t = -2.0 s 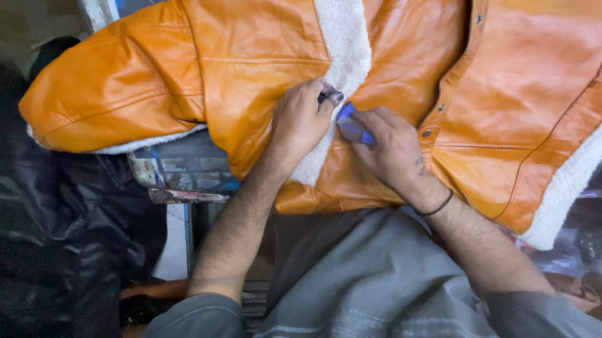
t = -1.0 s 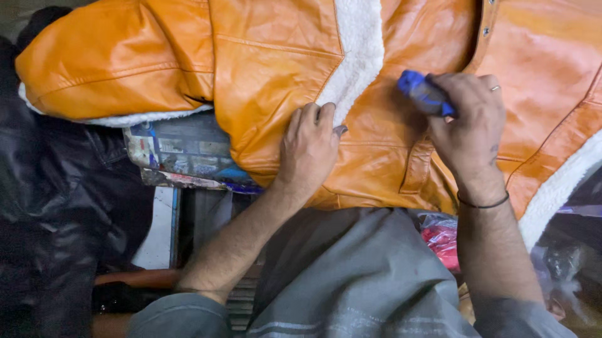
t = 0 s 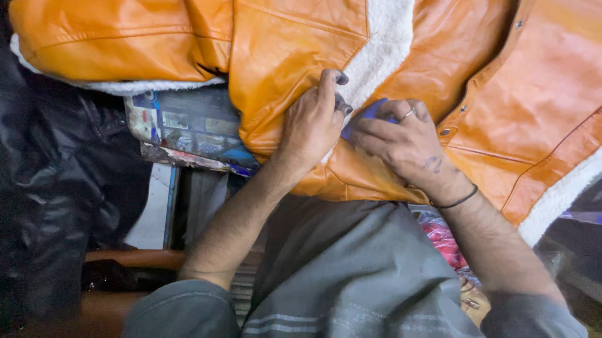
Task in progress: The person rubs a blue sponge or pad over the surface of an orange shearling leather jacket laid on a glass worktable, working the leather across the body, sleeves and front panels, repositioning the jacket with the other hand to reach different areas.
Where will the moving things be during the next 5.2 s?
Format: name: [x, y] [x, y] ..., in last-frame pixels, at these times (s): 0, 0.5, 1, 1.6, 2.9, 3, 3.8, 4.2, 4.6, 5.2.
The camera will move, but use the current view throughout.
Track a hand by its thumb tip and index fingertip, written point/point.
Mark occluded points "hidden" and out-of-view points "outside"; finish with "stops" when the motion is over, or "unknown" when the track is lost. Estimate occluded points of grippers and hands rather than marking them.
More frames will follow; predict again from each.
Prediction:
blue sponge pad: [369, 119] [409, 115] [419, 131] [448, 103] [455, 116] [439, 126] hidden hidden hidden hidden
left hand: [342, 108]/[338, 77] [341, 107]/[337, 79] [345, 106]/[340, 77] [353, 110]/[356, 87] [438, 203]/[442, 183] [438, 204]/[444, 183] [441, 203]/[448, 181] [441, 217]/[449, 193] [375, 121]/[378, 108] [364, 130]/[363, 93]
right hand: [375, 140]/[363, 126] [408, 131]/[407, 118] [415, 137]/[411, 130] [464, 104]/[457, 95] [468, 122]/[452, 108] [461, 130]/[444, 117] [455, 145]/[443, 140] [450, 130]/[444, 127] [456, 133]/[445, 135] [463, 122]/[448, 126]

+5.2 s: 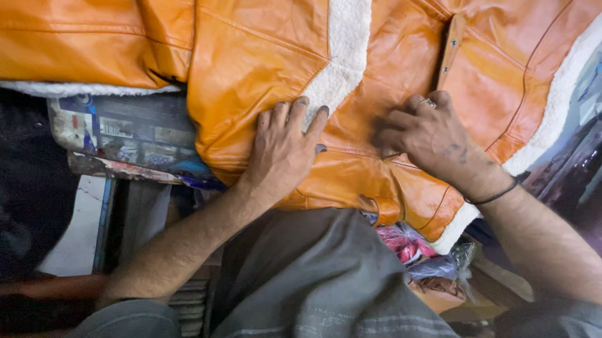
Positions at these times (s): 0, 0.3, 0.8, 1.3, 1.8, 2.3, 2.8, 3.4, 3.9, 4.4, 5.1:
orange shearling leather jacket: [400, 79] [400, 79] [400, 79] [400, 79] [385, 86] [393, 56] outside outside [359, 5] stops
blue sponge pad: hidden [395, 127] [408, 108] [391, 74] [475, 184] [472, 151] outside [539, 11] [559, 185] [573, 179] [529, 183]
left hand: [321, 145]/[322, 111] [342, 194]/[345, 180] [340, 214]/[338, 209] [330, 207]/[339, 199] outside outside [349, 134]/[352, 88] [307, 169]/[322, 132] [424, 122]/[449, 90] [424, 127]/[450, 89] [424, 128]/[448, 90]
right hand: [405, 140]/[393, 143] [399, 138]/[394, 123] [404, 106]/[417, 114] [386, 74]/[401, 79] [488, 185]/[488, 178] [488, 153]/[493, 148] outside outside [560, 180]/[573, 182] [575, 175]/[585, 176] [531, 189]/[540, 184]

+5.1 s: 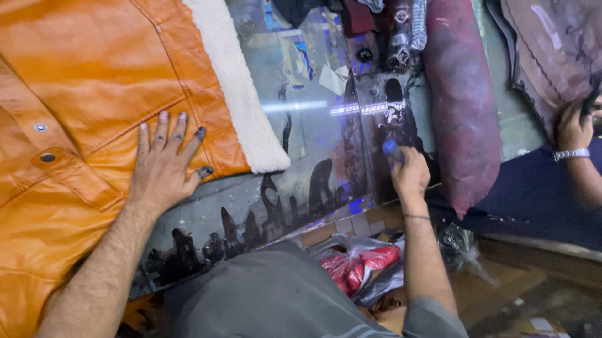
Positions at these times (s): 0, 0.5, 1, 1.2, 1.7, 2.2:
blue sponge pad: [392, 151] [406, 145] [399, 176] [417, 139] [400, 150] [404, 187]
left hand: [208, 171]/[201, 131] [209, 167]/[203, 127] [215, 164]/[206, 125] [215, 162]/[206, 122] [171, 193]/[170, 154] [175, 193]/[174, 152]
right hand: [398, 156]/[401, 147] [411, 158]/[412, 147] [398, 179]/[404, 169] [415, 142]/[430, 135] [398, 149]/[408, 145] [403, 179]/[415, 169]

